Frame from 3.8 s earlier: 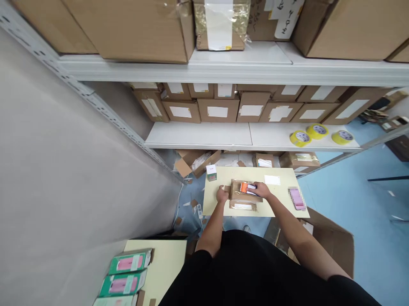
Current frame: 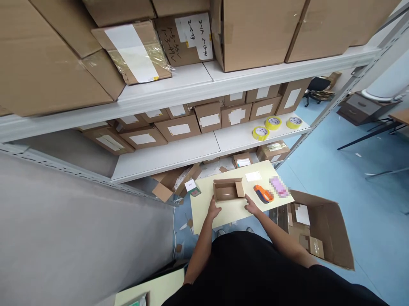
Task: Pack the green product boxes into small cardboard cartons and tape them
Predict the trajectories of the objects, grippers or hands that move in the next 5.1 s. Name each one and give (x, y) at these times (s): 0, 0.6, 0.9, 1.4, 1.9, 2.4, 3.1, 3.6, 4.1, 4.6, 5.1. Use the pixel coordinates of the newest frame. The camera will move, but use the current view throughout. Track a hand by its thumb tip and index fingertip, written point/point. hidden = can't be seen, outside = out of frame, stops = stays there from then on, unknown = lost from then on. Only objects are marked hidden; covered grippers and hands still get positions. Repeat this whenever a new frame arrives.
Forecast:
small cardboard carton: (228, 190) (228, 193) (228, 193) (228, 197) (236, 231) outside outside outside outside outside outside
left hand: (219, 207)/(214, 194) (226, 209)/(222, 197) (223, 206)/(223, 203) (222, 214)/(224, 212) (231, 255)/(236, 250) outside outside outside outside outside outside
right hand: (245, 206)/(243, 194) (234, 200)/(231, 189) (242, 208)/(240, 193) (237, 201)/(236, 190) (234, 209)/(227, 207) (221, 300)/(206, 294) outside outside outside outside outside

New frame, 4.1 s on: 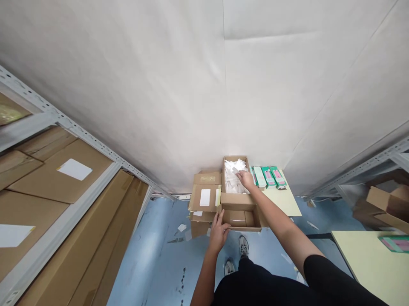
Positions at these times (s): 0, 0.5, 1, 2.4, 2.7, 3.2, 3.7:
small cardboard carton: (242, 215) (235, 226) (274, 234) outside outside stops
green product box: (396, 244) (396, 244) (396, 244) (396, 244) (397, 230) (386, 226) outside
white packing paper: (235, 171) (240, 214) (276, 247) outside outside stops
left hand: (227, 229)/(230, 229) (230, 237)/(235, 237) (254, 243)/(257, 242) outside outside outside/(404, 213) outside
right hand: (236, 173)/(238, 176) (245, 218)/(244, 212) (271, 249)/(270, 232) outside outside outside outside

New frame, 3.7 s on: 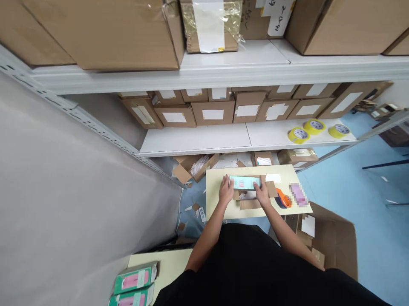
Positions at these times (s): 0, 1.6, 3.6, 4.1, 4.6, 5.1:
small cardboard carton: (251, 194) (277, 220) outside outside outside outside
green product box: (245, 183) (256, 216) outside outside outside outside
right hand: (253, 182)/(258, 175) (275, 214)/(271, 201) outside outside outside outside

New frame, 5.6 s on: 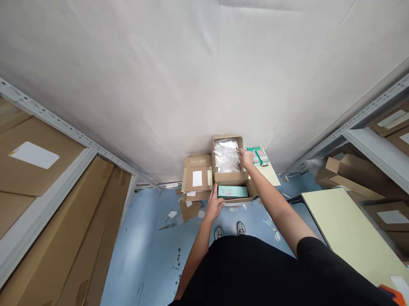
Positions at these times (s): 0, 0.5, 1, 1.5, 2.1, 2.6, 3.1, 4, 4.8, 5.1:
small cardboard carton: (233, 190) (241, 185) (307, 203) (399, 248) (402, 235) (376, 231) (376, 231) (381, 235) (374, 239) (373, 239)
orange and blue tape dispenser: (393, 294) (393, 294) (393, 294) (393, 294) (393, 294) (389, 284) (390, 287) (390, 287) (385, 284) (387, 285)
green product box: (233, 191) (240, 189) (298, 204) (375, 242) (382, 233) (366, 232) (364, 230) (367, 230) hidden hidden
white packing paper: (230, 150) (240, 177) (297, 201) (372, 237) (387, 238) (367, 231) (366, 231) hidden hidden hidden
left hand: (224, 203)/(225, 205) (231, 200)/(232, 201) (279, 210)/(280, 211) (342, 233)/(340, 235) (357, 227)/(356, 226) (347, 219)/(352, 213) (337, 219)/(356, 219) (358, 217)/(375, 218) (353, 229)/(356, 226) (351, 229)/(357, 227)
right hand: (239, 153)/(237, 151) (248, 186)/(245, 178) (310, 214)/(312, 201) (404, 267)/outside (402, 253)/outside (393, 265)/outside (358, 245)/(370, 246) (371, 250)/(384, 260) (371, 275)/(373, 275) (374, 273)/(372, 274)

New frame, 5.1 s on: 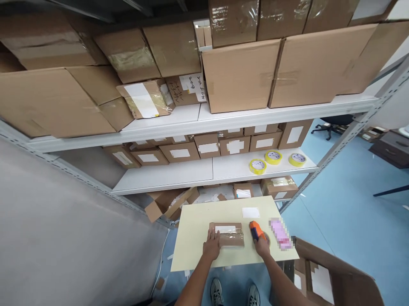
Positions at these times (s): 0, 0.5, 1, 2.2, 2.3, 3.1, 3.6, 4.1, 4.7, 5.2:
small cardboard carton: (227, 235) (224, 230) (223, 240) (223, 240) (223, 240) (226, 236) (227, 234) (231, 234) (218, 232) (210, 233)
orange and blue tape dispenser: (258, 233) (233, 227) (232, 236) (235, 232) (233, 232) (228, 231) (227, 232) (242, 232) (237, 232) (213, 232)
left hand: (220, 245)/(220, 230) (222, 244)/(221, 230) (224, 223)/(226, 223) (203, 226)/(204, 232) (203, 228)/(203, 235) unknown
right hand: (252, 238)/(253, 237) (232, 237)/(232, 229) (231, 246)/(232, 240) (235, 238)/(239, 235) (233, 236)/(238, 233) (228, 233)/(236, 229) (226, 233)/(233, 229) (242, 233)/(250, 231) (236, 232)/(246, 234) (216, 233)/(221, 227)

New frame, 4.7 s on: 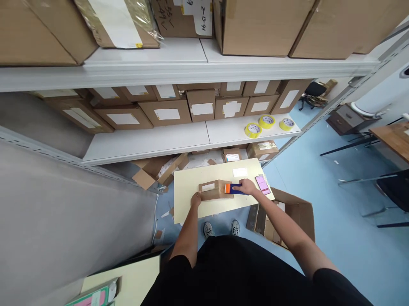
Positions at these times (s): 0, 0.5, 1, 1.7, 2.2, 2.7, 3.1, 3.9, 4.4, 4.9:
small cardboard carton: (215, 190) (210, 191) (228, 192) (209, 192) (211, 192) (213, 192) (214, 192) (221, 191) stops
orange and blue tape dispenser: (233, 188) (212, 191) (252, 191) (214, 191) (227, 191) (253, 192) (222, 189) (224, 188) (240, 186) (251, 189)
left hand: (201, 189)/(201, 193) (201, 185)/(202, 186) (219, 186)/(216, 185) (194, 186)/(192, 185) unknown
right hand: (233, 187)/(240, 188) (215, 191)/(219, 186) (249, 191)/(256, 190) (212, 194)/(219, 190) (226, 191)/(232, 188) (253, 191)/(257, 191) (224, 186)/(229, 188) (223, 187)/(230, 184) (238, 185)/(246, 184) (251, 187)/(257, 187)

